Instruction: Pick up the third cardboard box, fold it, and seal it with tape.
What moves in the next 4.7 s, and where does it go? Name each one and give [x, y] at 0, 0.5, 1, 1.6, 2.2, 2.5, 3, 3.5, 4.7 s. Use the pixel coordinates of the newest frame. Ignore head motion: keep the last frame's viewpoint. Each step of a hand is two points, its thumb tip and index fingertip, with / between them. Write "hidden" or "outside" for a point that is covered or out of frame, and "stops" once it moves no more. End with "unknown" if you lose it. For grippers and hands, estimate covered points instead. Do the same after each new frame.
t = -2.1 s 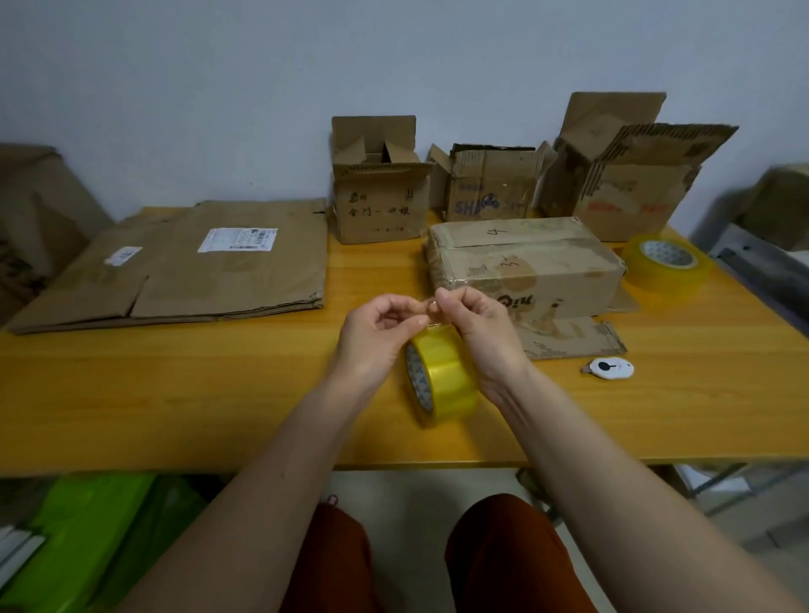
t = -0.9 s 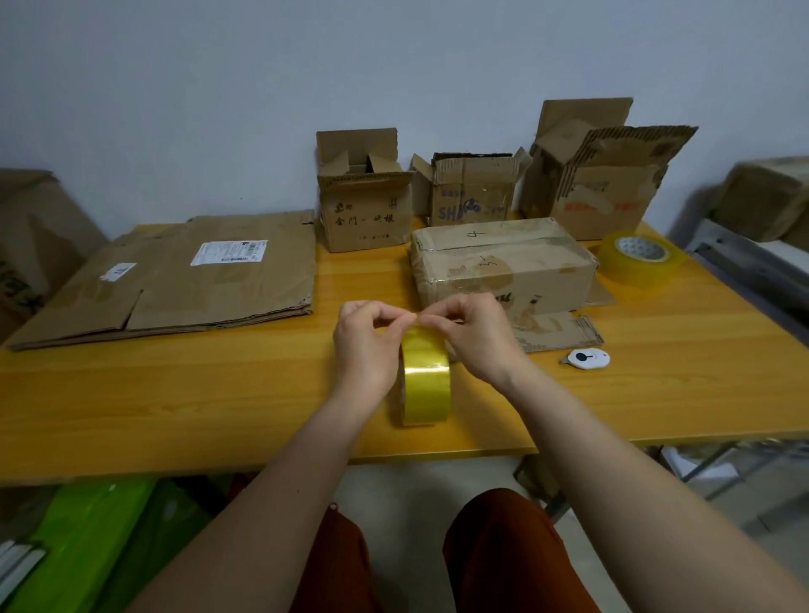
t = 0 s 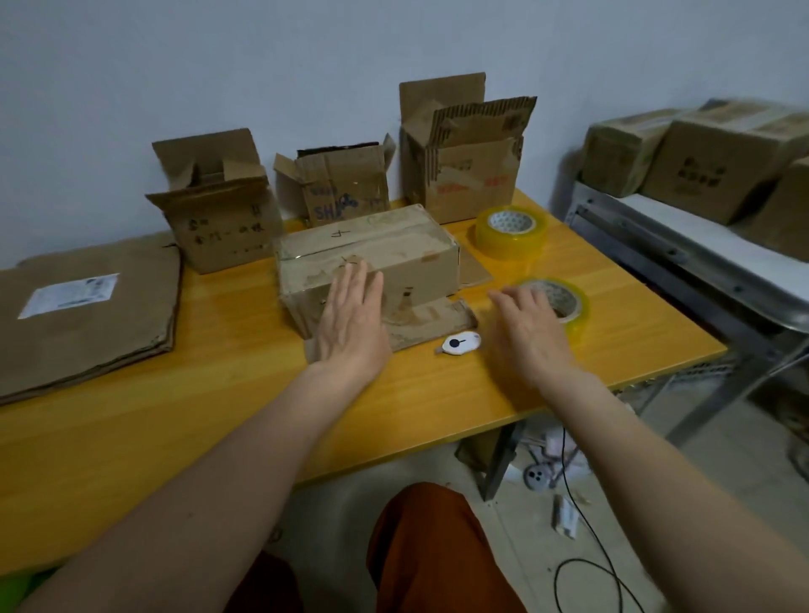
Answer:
cardboard box marked 3 and 4: [369, 272] [329, 275] [316, 301] [290, 300] [287, 303] [287, 302] [289, 302] [288, 306] [305, 351]
left hand: [376, 316]/[373, 259] [359, 324]/[354, 270] [252, 305]/[256, 304] [257, 338]/[267, 312] [270, 384]/[246, 315] [223, 348]/[236, 315] [217, 355]/[234, 318] [243, 306]/[251, 292] [237, 396]/[293, 332]
right hand: [499, 329]/[495, 291] [483, 332]/[463, 306] [322, 258]/[319, 258] [286, 335]/[303, 306] [249, 362]/[274, 298] [212, 351]/[274, 303] [218, 351]/[269, 307] [302, 294]/[332, 267] [347, 289]/[369, 255]

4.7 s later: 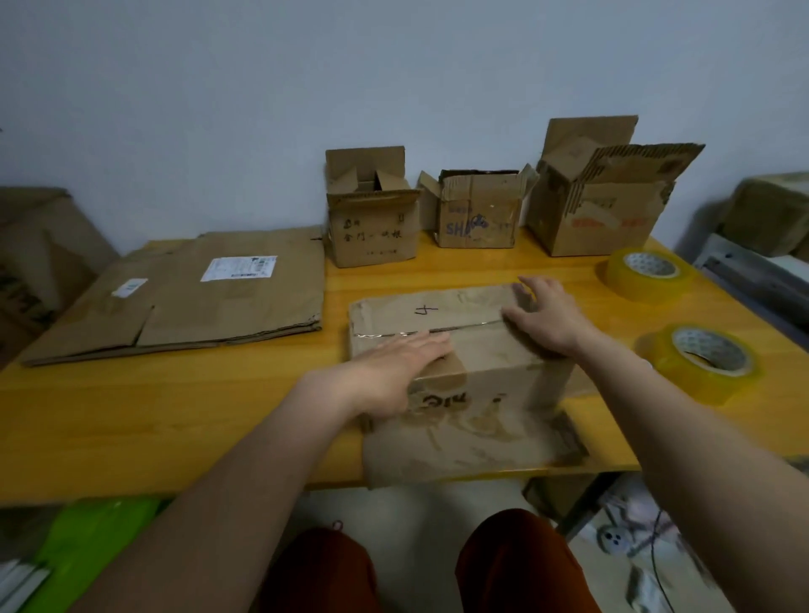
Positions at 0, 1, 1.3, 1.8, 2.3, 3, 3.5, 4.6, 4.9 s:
yellow tape roll: [703, 363] [703, 363] [696, 357] [596, 311] [530, 321] [552, 316] [570, 339] [547, 331] [545, 333]
cardboard box marked 3 and 4: [461, 354] [494, 321] [476, 305] [459, 299] stops
left hand: [400, 382]/[456, 334] [517, 344]/[514, 315] [503, 331]/[492, 294] [540, 308]/[549, 272] [489, 313]/[490, 314] [407, 308]/[412, 314] [391, 339]/[396, 344] [401, 344]/[403, 343] [397, 332]/[391, 323]
right hand: [500, 304]/[520, 275] [635, 343]/[657, 313] [692, 385]/[702, 363] [599, 352]/[607, 318] [531, 359]/[538, 326] [571, 331]/[590, 285] [594, 349]/[606, 302] [590, 322]/[576, 296] [589, 325]/[573, 301]

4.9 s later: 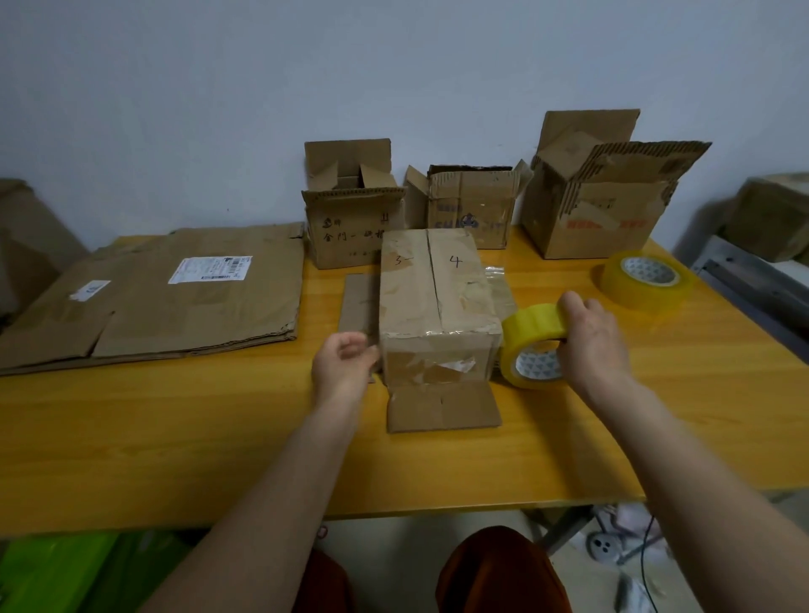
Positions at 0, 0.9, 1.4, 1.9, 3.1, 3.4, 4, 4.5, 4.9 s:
yellow tape roll: [535, 346] [497, 414] [474, 396] [459, 390] [406, 387] [414, 397] [407, 387] [419, 403] [427, 403]
cardboard box marked 3 and 4: [436, 313] [479, 308] [514, 304] [512, 306] [492, 310] stops
small white box cutter: [627, 389] [627, 389] [627, 389] [609, 391] [447, 296] [443, 305] [417, 303] [424, 298] [420, 314]
left hand: [373, 346]/[367, 336] [479, 342]/[438, 318] [456, 316]/[468, 306] [459, 323]/[461, 288] [432, 336]/[429, 348] [436, 343]/[436, 355] [424, 336]/[427, 343] [425, 347]/[420, 351] [406, 350]/[401, 349]
right hand: [582, 341]/[565, 315] [497, 398]/[484, 361] [463, 357]/[467, 351] [621, 394]/[591, 371] [447, 298]/[455, 299] [431, 316]/[439, 312] [402, 316]/[424, 309] [410, 308]/[422, 303] [425, 317]/[415, 301]

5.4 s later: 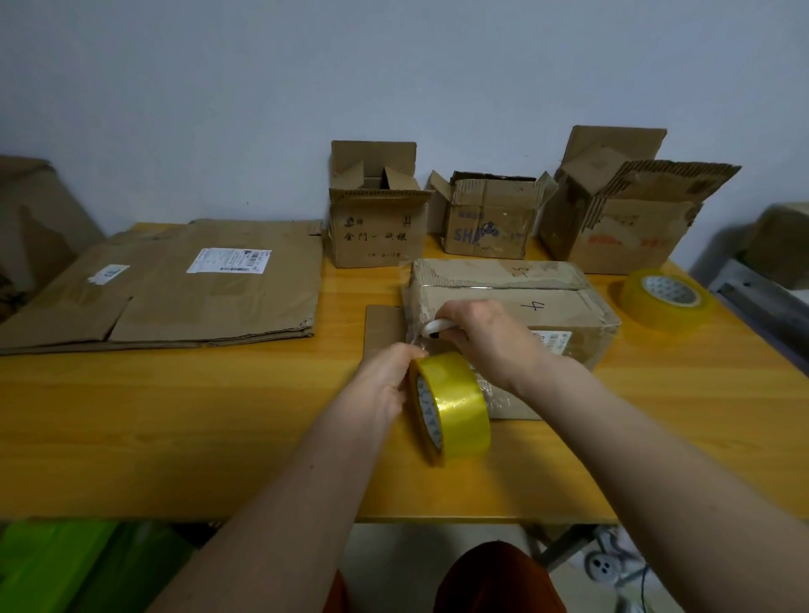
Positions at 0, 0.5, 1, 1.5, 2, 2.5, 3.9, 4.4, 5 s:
yellow tape roll: [450, 406] [448, 406] [450, 407] [436, 432] [549, 447] [568, 444] [552, 437] [614, 387] [665, 359]
small white box cutter: [437, 327] [439, 333] [442, 325] [494, 292] [673, 410] stops
left hand: [430, 361]/[429, 358] [432, 354]/[425, 356] [436, 356]/[427, 356] [436, 368]/[434, 363] [562, 383]/[558, 372] [557, 348]/[575, 366] [564, 370]/[565, 370] [589, 349]/[596, 348] [503, 312]/[481, 298]
right hand: [441, 326]/[433, 320] [448, 323]/[441, 320] [438, 331]/[439, 334] [485, 298]/[482, 303] [675, 404]/[699, 419] [583, 377]/[594, 390] [579, 379]/[571, 361] [617, 399]/[626, 373] [600, 338]/[598, 310]

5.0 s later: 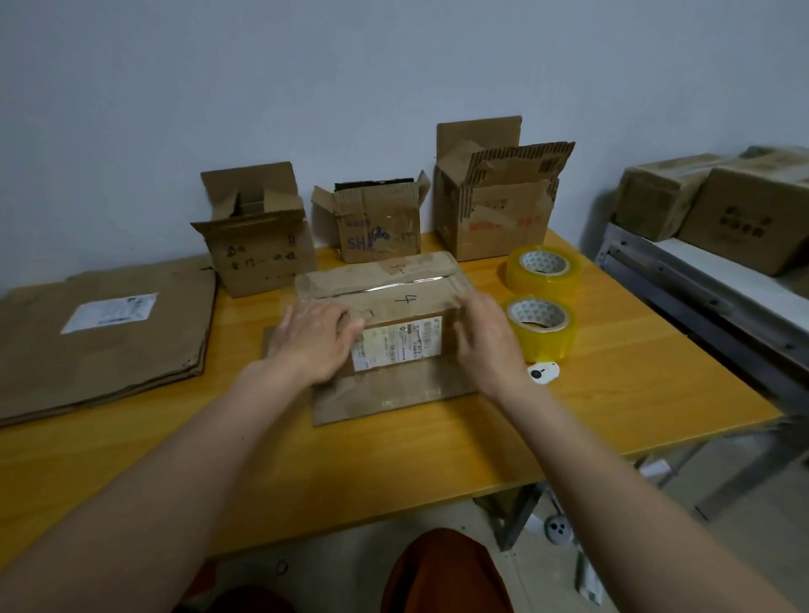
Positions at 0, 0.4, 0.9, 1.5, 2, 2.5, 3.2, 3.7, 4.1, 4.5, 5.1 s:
cardboard box marked 3 and 4: [386, 316] [331, 393] [312, 396] [285, 387] [276, 387] [269, 383] [254, 387] [278, 364] [286, 365] [279, 365] [251, 311]
left hand: [363, 316]/[351, 305] [317, 347]/[312, 328] [283, 360]/[285, 334] [290, 437]/[290, 388] [287, 508]/[270, 393] [253, 455]/[262, 398] [267, 412]/[257, 396] [310, 406]/[290, 371] [301, 403]/[287, 367] [321, 392]/[275, 332] [229, 387]/[206, 334]
right hand: [459, 323]/[456, 296] [371, 310]/[371, 302] [376, 331]/[347, 330] [307, 431]/[313, 377] [242, 454]/[287, 366] [292, 448]/[282, 367] [269, 397]/[302, 375] [323, 386]/[323, 351] [363, 383]/[349, 342] [410, 378]/[433, 360] [339, 274]/[344, 264]

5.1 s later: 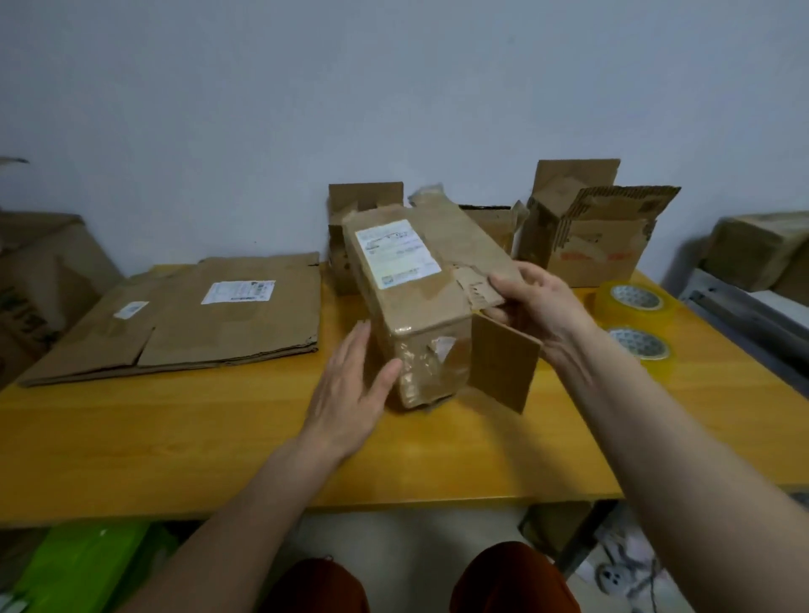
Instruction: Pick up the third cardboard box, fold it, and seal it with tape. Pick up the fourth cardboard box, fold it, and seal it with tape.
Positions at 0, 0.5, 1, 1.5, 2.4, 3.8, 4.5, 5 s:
cardboard box marked 3 and 4: [423, 297] [423, 339] [420, 336] [400, 331] [217, 266] [235, 256] stops
large flattened cardboard box: [196, 316] [196, 316] [196, 316] [196, 316] [197, 335] [202, 310] [503, 341] [485, 313]
left hand: [398, 357]/[362, 314] [343, 329]/[346, 330] [340, 333]/[339, 318] [277, 347]/[289, 325] [164, 342]/[171, 352] [85, 295]/[54, 285] [439, 196]/[452, 198] [468, 167]/[470, 176]
right hand: [488, 277]/[487, 270] [480, 345]/[463, 339] [529, 346]/[538, 372] [487, 349]/[482, 359] [277, 256]/[268, 254] [234, 286]/[219, 289] [472, 211]/[452, 207] [462, 170]/[447, 173]

